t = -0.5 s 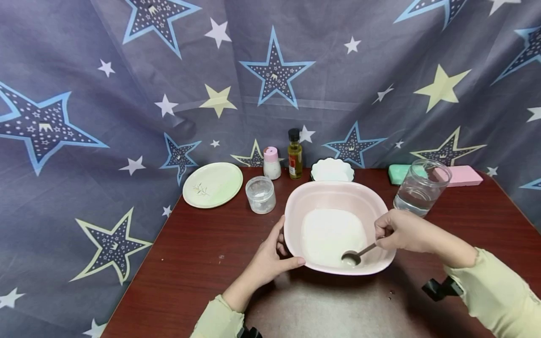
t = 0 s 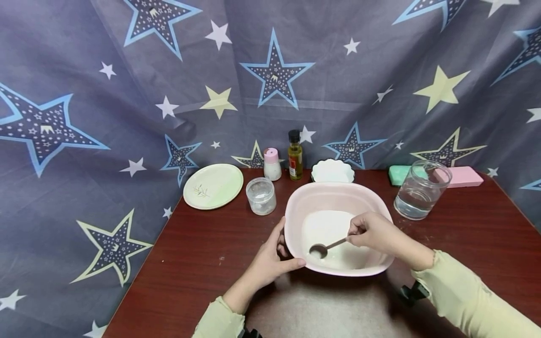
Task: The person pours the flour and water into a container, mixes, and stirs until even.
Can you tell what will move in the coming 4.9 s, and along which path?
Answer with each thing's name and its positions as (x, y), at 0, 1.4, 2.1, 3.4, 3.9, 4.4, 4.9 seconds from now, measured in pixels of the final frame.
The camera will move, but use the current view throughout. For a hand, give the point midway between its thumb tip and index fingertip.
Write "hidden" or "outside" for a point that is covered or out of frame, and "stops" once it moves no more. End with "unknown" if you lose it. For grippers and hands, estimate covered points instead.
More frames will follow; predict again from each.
long-handled metal spoon: (334, 244) (369, 224) (352, 252) (350, 217) (370, 226) (372, 247) (345, 249)
right hand: (346, 240) (373, 221) (359, 247) (357, 220) (376, 226) (377, 241) (355, 243)

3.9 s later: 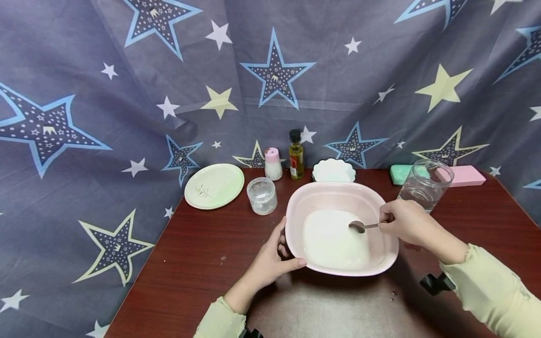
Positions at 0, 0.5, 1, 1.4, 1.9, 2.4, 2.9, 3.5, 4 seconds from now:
long-handled metal spoon: (371, 226) (373, 247) (346, 248) (336, 235) (350, 225) (366, 234) (375, 250) (364, 252) (374, 251)
right hand: (377, 226) (379, 241) (357, 243) (346, 234) (358, 226) (375, 233) (383, 245) (373, 246) (380, 245)

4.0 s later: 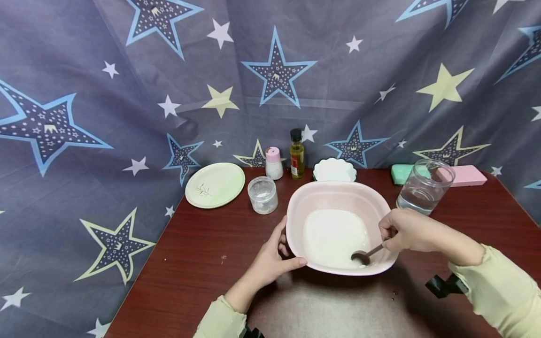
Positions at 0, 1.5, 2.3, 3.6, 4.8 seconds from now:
long-handled metal spoon: (374, 251) (362, 219) (368, 250) (331, 231) (370, 234)
right hand: (380, 245) (369, 221) (378, 246) (339, 233) (380, 236)

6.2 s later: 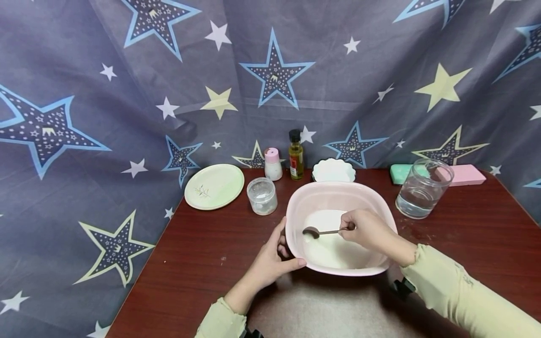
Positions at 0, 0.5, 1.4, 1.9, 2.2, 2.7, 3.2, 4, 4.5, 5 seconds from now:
long-handled metal spoon: (328, 232) (343, 219) (378, 235) (373, 253) (355, 252) (335, 241) (336, 223) (369, 220) (369, 238) (342, 244)
right hand: (339, 234) (351, 221) (387, 234) (383, 247) (367, 247) (348, 240) (346, 224) (374, 218) (375, 236) (351, 242)

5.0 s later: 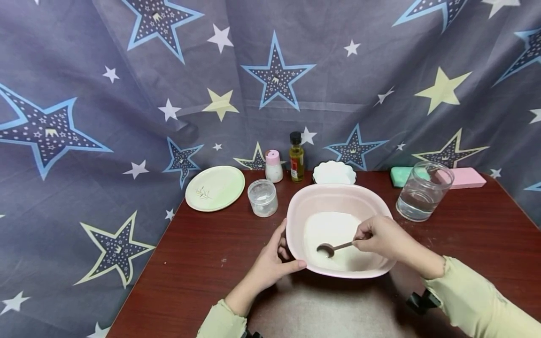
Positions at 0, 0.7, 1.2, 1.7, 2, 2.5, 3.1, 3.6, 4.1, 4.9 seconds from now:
long-handled metal spoon: (342, 246) (338, 218) (368, 224) (371, 249) (356, 252) (349, 242) (353, 232) (362, 227) (392, 211) (441, 242)
right hand: (351, 245) (345, 221) (374, 226) (380, 247) (366, 251) (357, 243) (361, 238) (373, 234) (411, 221) (448, 253)

